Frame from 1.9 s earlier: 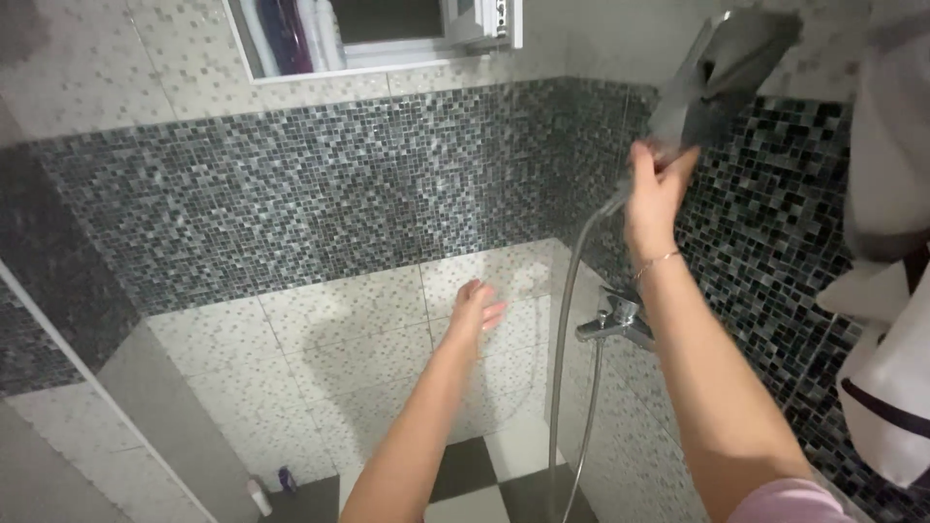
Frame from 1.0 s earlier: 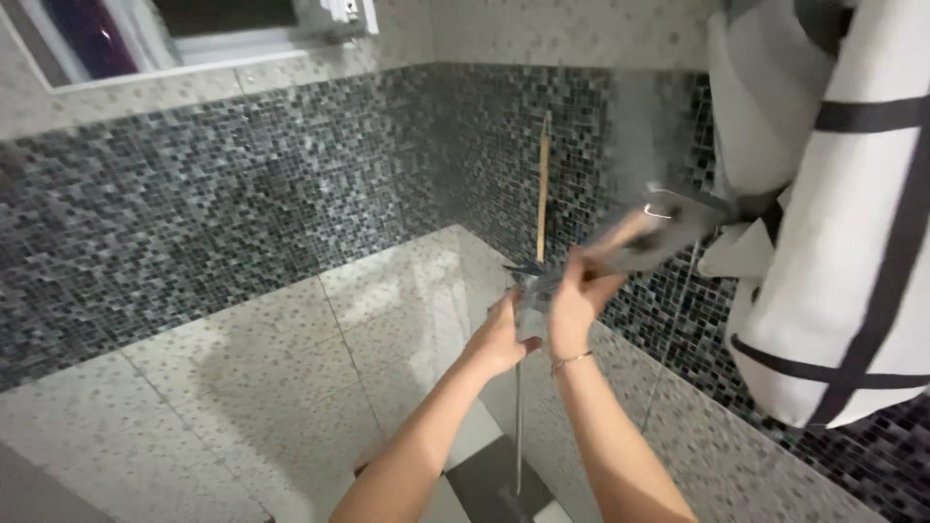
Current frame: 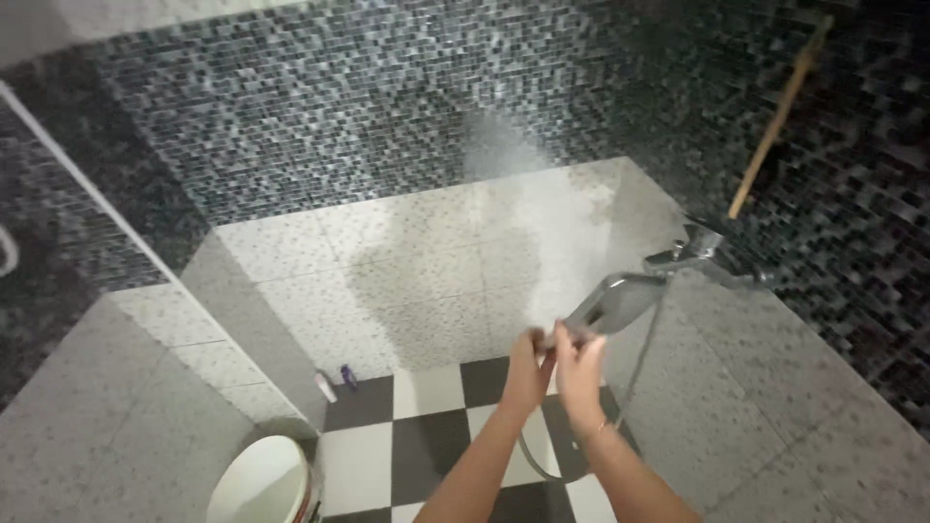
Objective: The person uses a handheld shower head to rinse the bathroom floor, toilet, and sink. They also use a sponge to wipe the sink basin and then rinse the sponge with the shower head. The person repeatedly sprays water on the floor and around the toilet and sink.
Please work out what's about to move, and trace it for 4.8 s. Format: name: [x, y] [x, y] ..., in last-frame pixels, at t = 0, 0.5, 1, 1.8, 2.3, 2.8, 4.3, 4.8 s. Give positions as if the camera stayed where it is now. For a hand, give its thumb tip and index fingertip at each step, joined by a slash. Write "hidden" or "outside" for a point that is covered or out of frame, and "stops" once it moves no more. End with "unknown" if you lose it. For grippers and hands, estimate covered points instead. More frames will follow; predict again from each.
chrome handheld shower head: [613, 305] [496, 252] [429, 269] [285, 508] outside outside outside outside
left hand: [555, 353]/[544, 339] [430, 432]/[398, 419] outside outside outside outside outside outside
right hand: [558, 329]/[569, 344] [468, 291]/[474, 283] [410, 325]/[418, 305] outside outside outside outside outside

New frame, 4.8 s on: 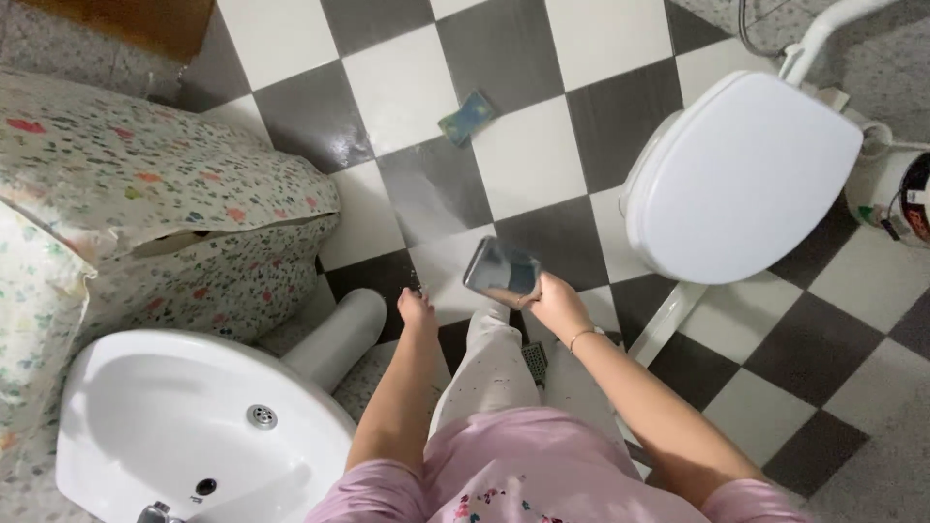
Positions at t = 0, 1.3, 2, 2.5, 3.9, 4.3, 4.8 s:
chrome handheld shower head: [504, 275] outside outside outside outside outside outside
left hand: [407, 288]/[408, 293] [661, 270]/[656, 238] outside outside outside outside outside
right hand: [525, 300]/[539, 285] outside outside outside outside outside outside

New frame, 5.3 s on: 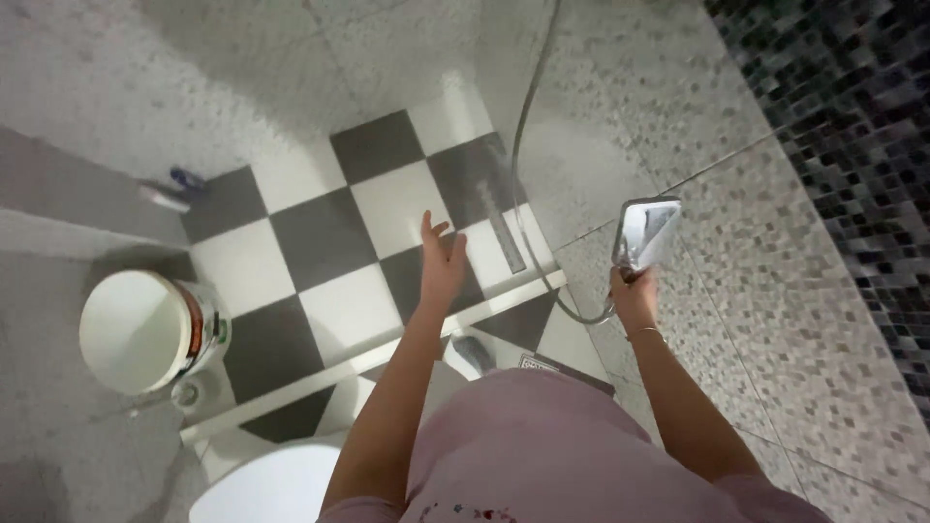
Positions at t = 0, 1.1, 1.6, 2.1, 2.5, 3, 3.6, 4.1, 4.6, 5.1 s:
chrome handheld shower head: [645, 238] [527, 197] [414, 293] [346, 407] [395, 404] [598, 329] [589, 307] [586, 291] [472, 292] [357, 404]
left hand: [459, 239]/[424, 216] [367, 430]/[337, 426] [369, 438]/[344, 437] [350, 424]/[325, 424] [399, 403]/[394, 395] [374, 368]/[373, 370] [372, 386]/[367, 390] [357, 408]/[351, 413] [351, 410]/[334, 408] [361, 473]/[342, 472]
right hand: [609, 274]/[622, 281] [511, 252]/[514, 245] [436, 327]/[439, 294] [379, 416]/[375, 395] [422, 417]/[425, 392] [600, 365]/[613, 364] [576, 349]/[584, 348] [567, 329]/[575, 333] [472, 336]/[492, 322] [383, 418]/[388, 393]

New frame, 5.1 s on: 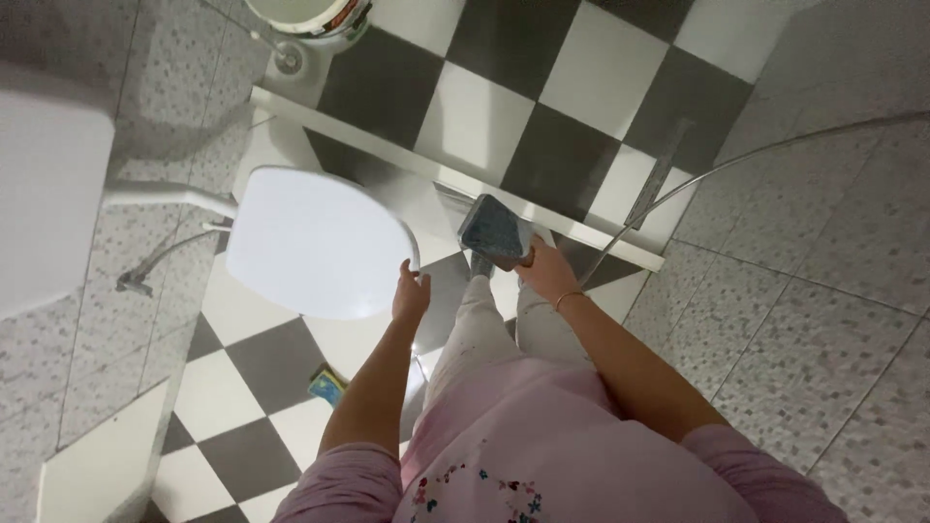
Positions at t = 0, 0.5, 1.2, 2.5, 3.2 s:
chrome handheld shower head: [497, 232] [451, 242] [291, 162] [365, 264] [753, 198]
left hand: [427, 277]/[408, 261] [461, 276]/[459, 266] [239, 300]/[236, 276] [336, 260]/[342, 245] [482, 169]/[486, 167]
right hand: [514, 266]/[526, 247] [478, 260]/[487, 259] [336, 203]/[346, 200] [407, 275]/[407, 259] [710, 229]/[709, 238]

